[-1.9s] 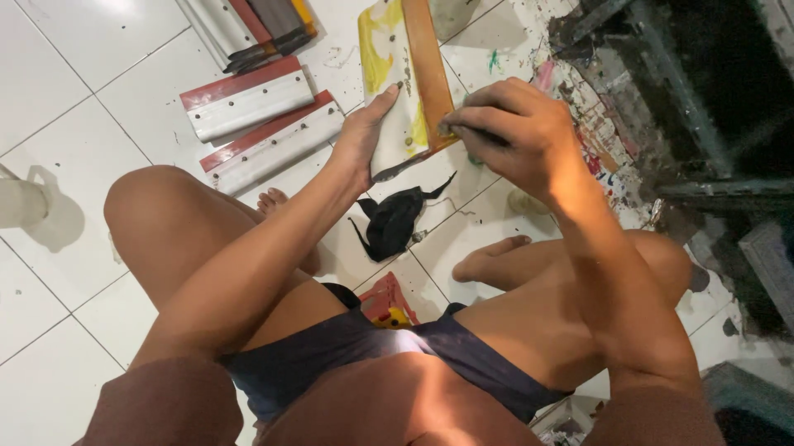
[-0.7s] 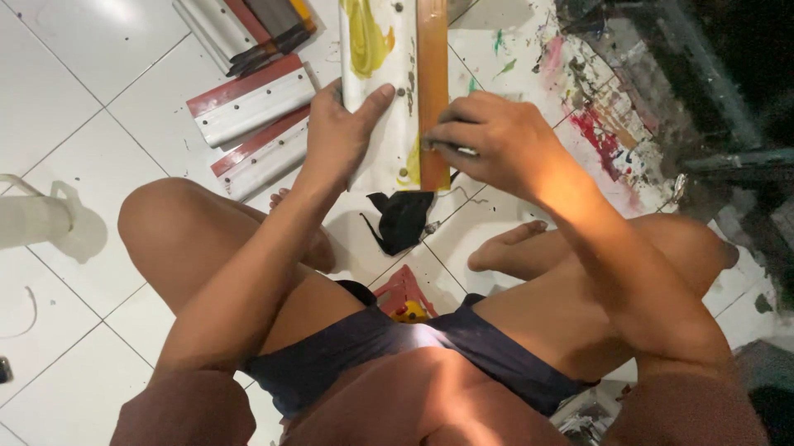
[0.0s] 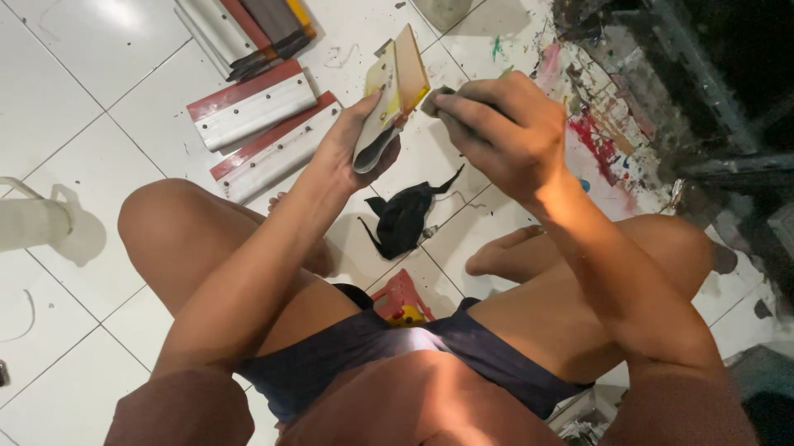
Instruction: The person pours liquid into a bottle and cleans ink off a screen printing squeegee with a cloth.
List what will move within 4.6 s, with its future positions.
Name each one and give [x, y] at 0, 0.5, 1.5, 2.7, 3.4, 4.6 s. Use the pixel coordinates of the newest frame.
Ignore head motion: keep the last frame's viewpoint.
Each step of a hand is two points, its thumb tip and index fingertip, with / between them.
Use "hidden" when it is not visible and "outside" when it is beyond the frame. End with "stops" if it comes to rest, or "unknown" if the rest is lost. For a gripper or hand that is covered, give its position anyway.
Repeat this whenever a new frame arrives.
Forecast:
ink-stained squeegee with orange-red blade: [393, 97] [378, 92] [344, 61] [392, 73] [386, 100] [334, 78]
small dark gray rag: [439, 103] [443, 105] [426, 141] [537, 95] [584, 97] [558, 88]
black cloth: [402, 219] [402, 219] [402, 219] [402, 219] [402, 219] [451, 115]
left hand: [382, 91]/[399, 105] [371, 87]/[380, 90] [347, 65]/[333, 63] [396, 96]/[377, 82] [387, 98]/[379, 93] [336, 90]/[331, 83]
right hand: [445, 104]/[442, 100] [433, 97]/[428, 97] [427, 141]/[415, 145] [497, 98]/[502, 81] [561, 101]/[580, 71] [483, 84]/[475, 88]

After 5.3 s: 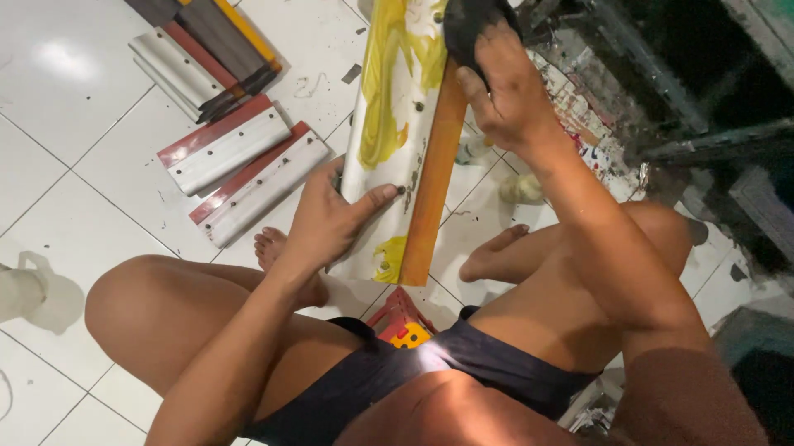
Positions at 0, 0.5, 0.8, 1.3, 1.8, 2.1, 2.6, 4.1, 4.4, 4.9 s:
ink-stained squeegee with orange-red blade: [403, 124] [397, 127] [381, 122] [363, 117] [328, 109] [344, 113] [331, 105] [321, 100] [331, 103] [355, 107]
black cloth: [475, 31] [474, 45] [439, 78] [416, 135] [395, 169] [389, 171] [405, 163] [439, 216] [469, 158] [403, 170]
left hand: [395, 185]/[385, 161] [396, 176]/[381, 158] [384, 165]/[377, 149] [373, 144]/[358, 129] [336, 119]/[326, 108] [353, 127]/[340, 116] [334, 108]/[326, 101] [304, 91]/[298, 80] [324, 100]/[311, 88] [355, 114]/[356, 112]
right hand: [464, 65]/[463, 51] [463, 88]/[473, 67] [440, 153]/[427, 115] [427, 201]/[424, 169] [408, 237]/[404, 202] [399, 255]/[391, 205] [402, 219]/[405, 182] [434, 210]/[441, 205] [472, 113]/[477, 126] [405, 168]/[399, 160]

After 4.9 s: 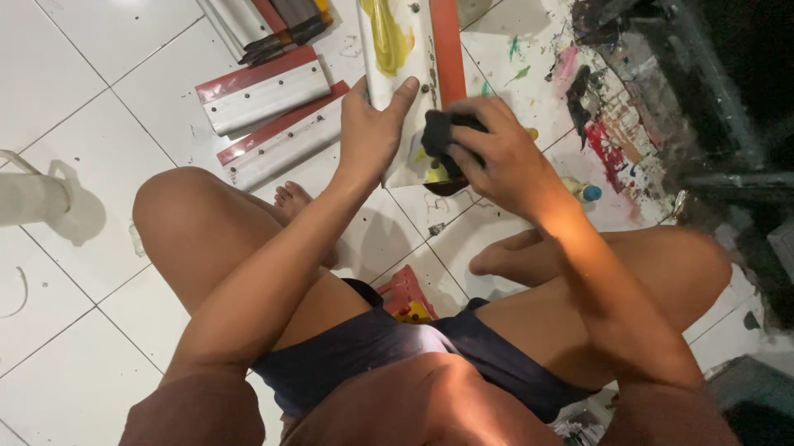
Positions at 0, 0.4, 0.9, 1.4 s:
black cloth: [449, 146] [450, 161] [448, 151] [467, 150]
left hand: [413, 79]/[412, 79] [419, 84]/[418, 84] [405, 66]/[400, 63] [421, 81]/[404, 64]
right hand: [452, 145]/[448, 136] [439, 154]/[419, 152] [443, 148]/[426, 142] [474, 132]/[456, 130]

